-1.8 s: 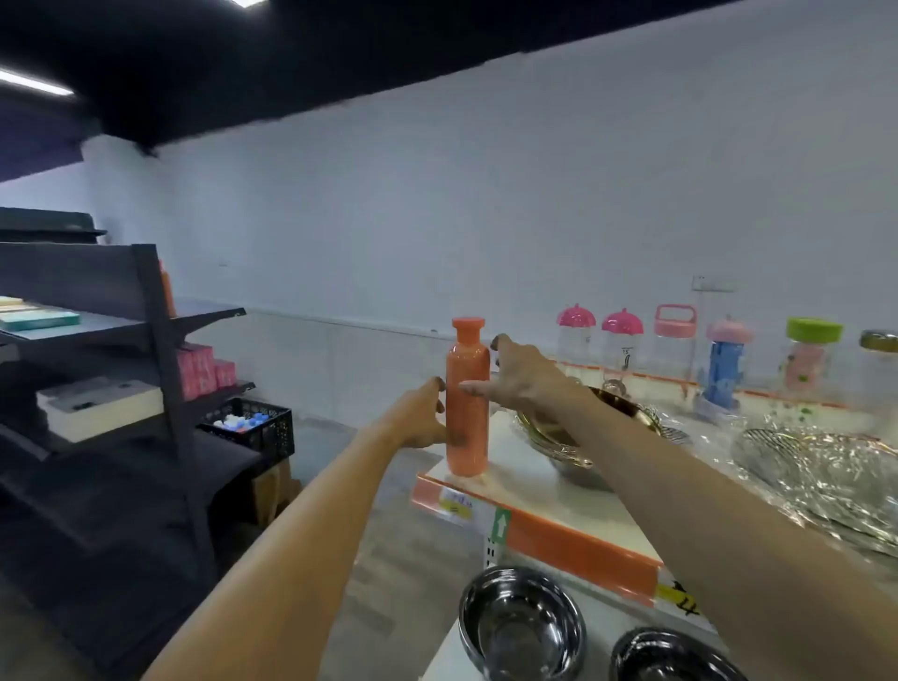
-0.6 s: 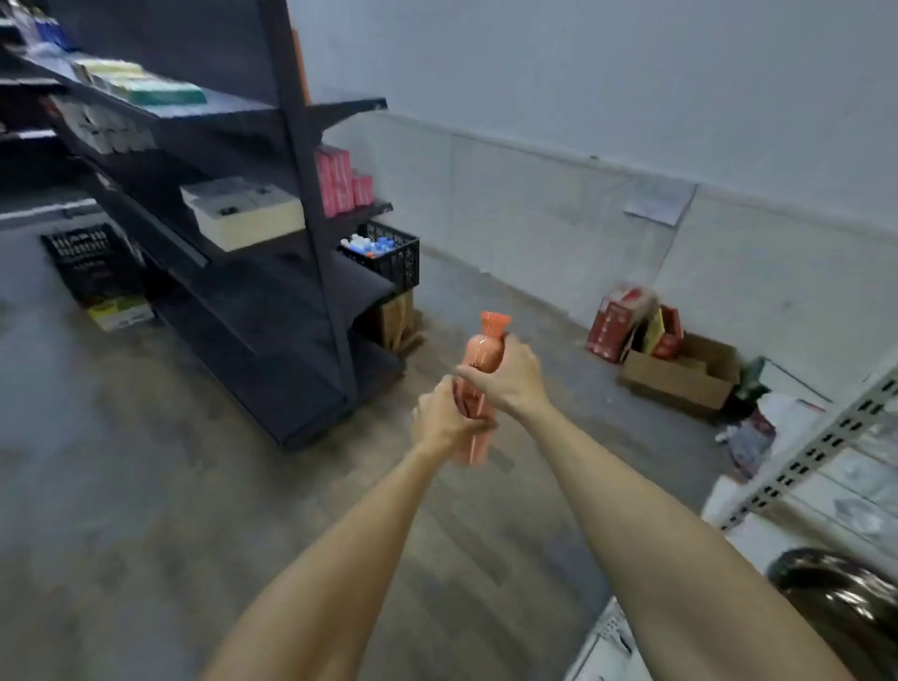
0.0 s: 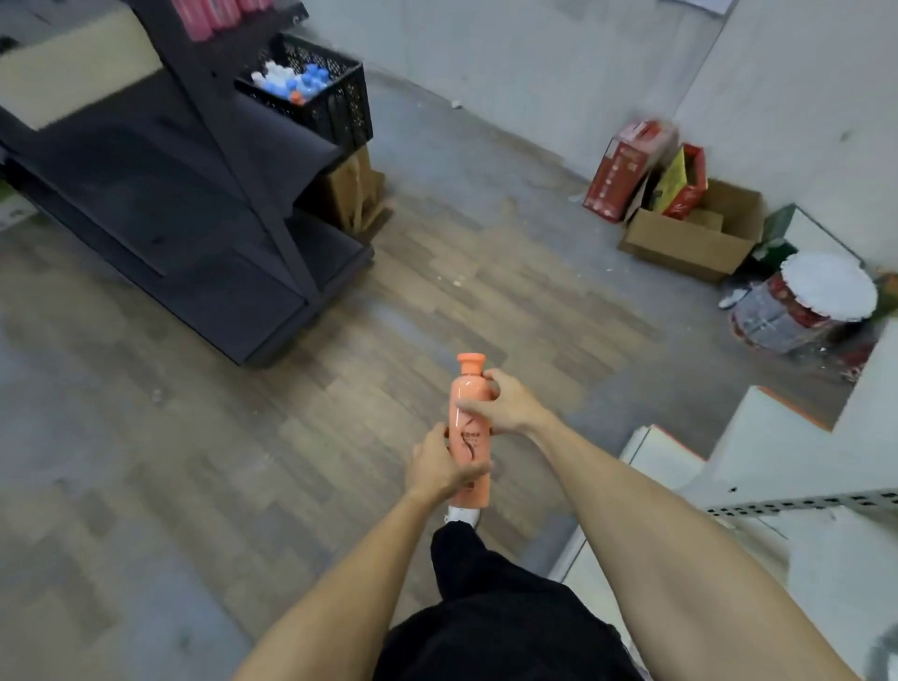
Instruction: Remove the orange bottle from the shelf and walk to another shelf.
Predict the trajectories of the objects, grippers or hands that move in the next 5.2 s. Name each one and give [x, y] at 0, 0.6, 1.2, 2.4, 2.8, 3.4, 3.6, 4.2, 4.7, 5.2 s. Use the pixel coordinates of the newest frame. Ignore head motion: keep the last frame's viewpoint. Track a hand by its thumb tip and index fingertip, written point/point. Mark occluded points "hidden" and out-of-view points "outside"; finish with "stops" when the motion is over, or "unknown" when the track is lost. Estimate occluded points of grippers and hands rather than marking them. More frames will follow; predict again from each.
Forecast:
orange bottle: [470, 433] [467, 293] [465, 173] [458, 28] outside outside outside outside outside outside
left hand: [498, 466]/[463, 448] [488, 310]/[461, 304] [476, 181]/[457, 183] [470, 26]/[454, 36] outside/[414, 3] outside outside outside outside outside
right hand: [455, 404]/[473, 381] [459, 262]/[465, 266] [464, 146]/[472, 156] [455, 3]/[463, 14] outside outside outside outside outside outside

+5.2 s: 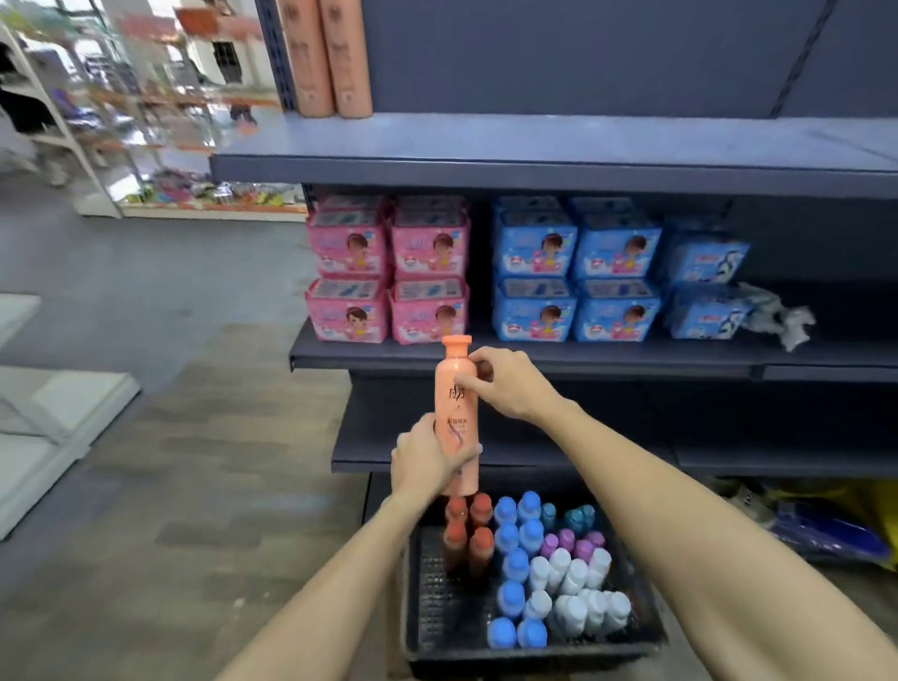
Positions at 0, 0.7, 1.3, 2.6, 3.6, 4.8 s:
orange bottle: [456, 416] [382, 111] [305, 27] [295, 45] [292, 38] [292, 38]
left hand: [482, 443]/[449, 426] [411, 153]/[373, 134] [329, 61]/[296, 44] [314, 82]/[279, 59] [316, 35]/outside [492, 458]/[485, 440]
right hand: [456, 379]/[466, 369] [372, 50]/[395, 27] outside outside [317, 1]/outside [529, 429]/[542, 415]

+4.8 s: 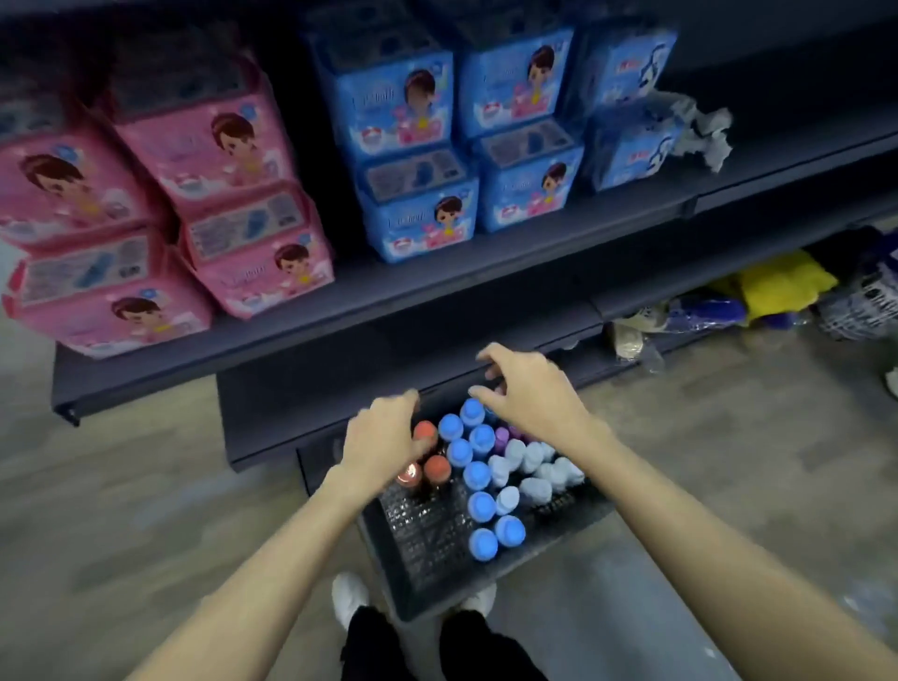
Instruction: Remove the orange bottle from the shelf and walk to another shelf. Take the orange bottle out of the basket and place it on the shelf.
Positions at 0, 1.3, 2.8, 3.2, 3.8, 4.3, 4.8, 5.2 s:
orange bottle: [410, 479] [391, 456] hidden hidden hidden outside outside outside
left hand: [433, 435]/[415, 413] [405, 494]/[381, 465] unknown
right hand: [469, 389]/[479, 359] [400, 454]/[399, 437] unknown

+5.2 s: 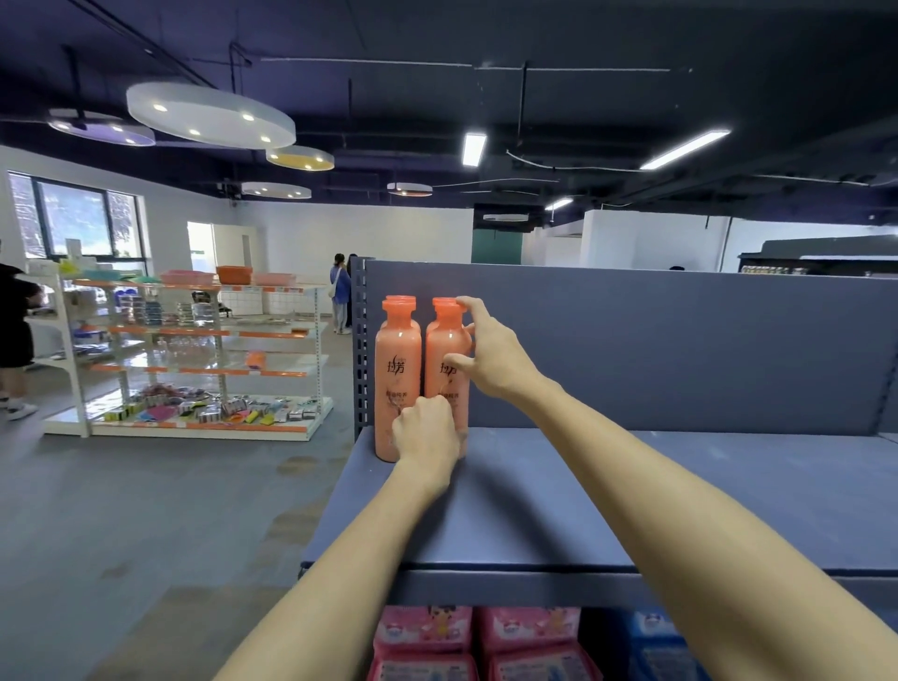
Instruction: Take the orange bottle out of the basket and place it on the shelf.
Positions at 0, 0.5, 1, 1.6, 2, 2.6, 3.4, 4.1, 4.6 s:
orange bottle: hidden hidden hidden outside outside outside outside outside [539, 474]
left hand: [459, 420]/[435, 415] [475, 429]/[439, 413] [663, 507]/[633, 497] outside outside outside outside outside [565, 578]/[527, 512]
right hand: [445, 359]/[457, 298] [489, 380]/[499, 328] [670, 483]/[670, 436] outside outside outside outside outside/[764, 560] [556, 487]/[575, 390]

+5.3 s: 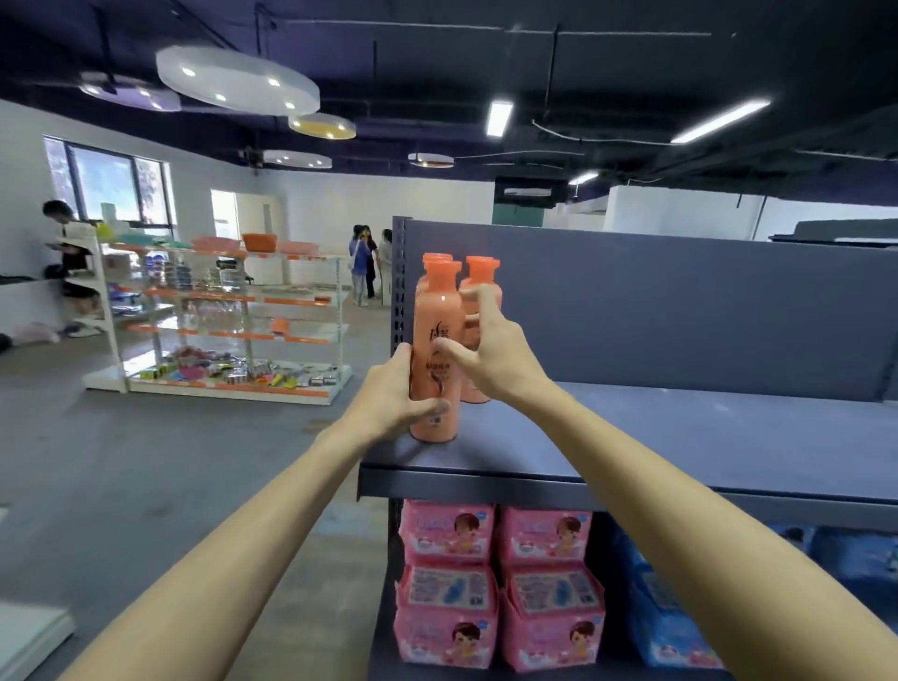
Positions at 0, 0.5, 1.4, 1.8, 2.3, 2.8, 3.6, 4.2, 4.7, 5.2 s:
orange bottle: [436, 354] [429, 338] stops
orange bottle: outside outside outside outside outside outside outside outside [735, 635] [672, 449]
left hand: [447, 406]/[422, 368] [438, 384]/[413, 355] [486, 411]/[465, 379] [688, 516]/[676, 479] outside outside outside outside outside/[714, 652] [717, 526]/[650, 499]
right hand: [437, 340]/[458, 304] [426, 324]/[444, 295] [492, 360]/[502, 303] [703, 485]/[702, 420] outside outside outside outside [766, 618]/[782, 565] [682, 444]/[712, 388]

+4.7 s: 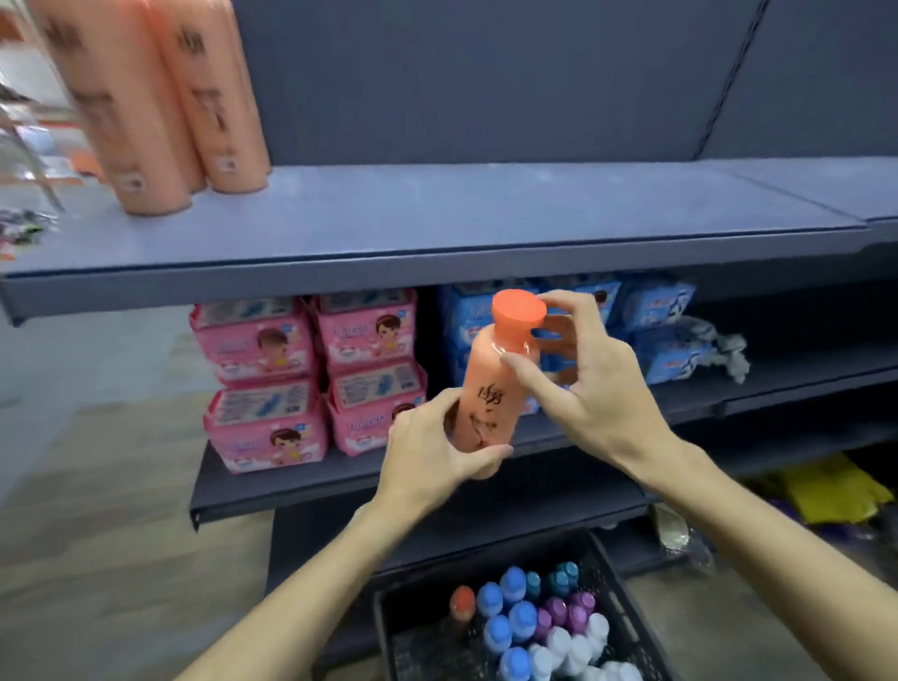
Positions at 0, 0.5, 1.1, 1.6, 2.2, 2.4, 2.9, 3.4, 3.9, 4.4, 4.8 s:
orange bottle: [494, 382] [365, 167] [184, 54] [178, 87] [189, 82] [190, 82] [188, 77] [190, 76] [190, 76] hidden hidden
left hand: [513, 447]/[484, 401] [426, 264]/[370, 252] [261, 134]/[200, 134] [238, 145]/[183, 145] [228, 140]/[169, 132] [224, 141]/[180, 138] [219, 136]/[183, 139] [243, 135]/[187, 122] [512, 320]/[474, 287] [515, 574]/[485, 556] [467, 648]/[446, 631]
right hand: [505, 359]/[531, 308] [337, 139]/[387, 45] outside [139, 28]/outside [151, 32]/outside [151, 32]/outside [155, 34]/outside [208, 69]/[209, 8] [522, 272]/[520, 229] [535, 547]/[535, 518] [487, 608]/[484, 586]

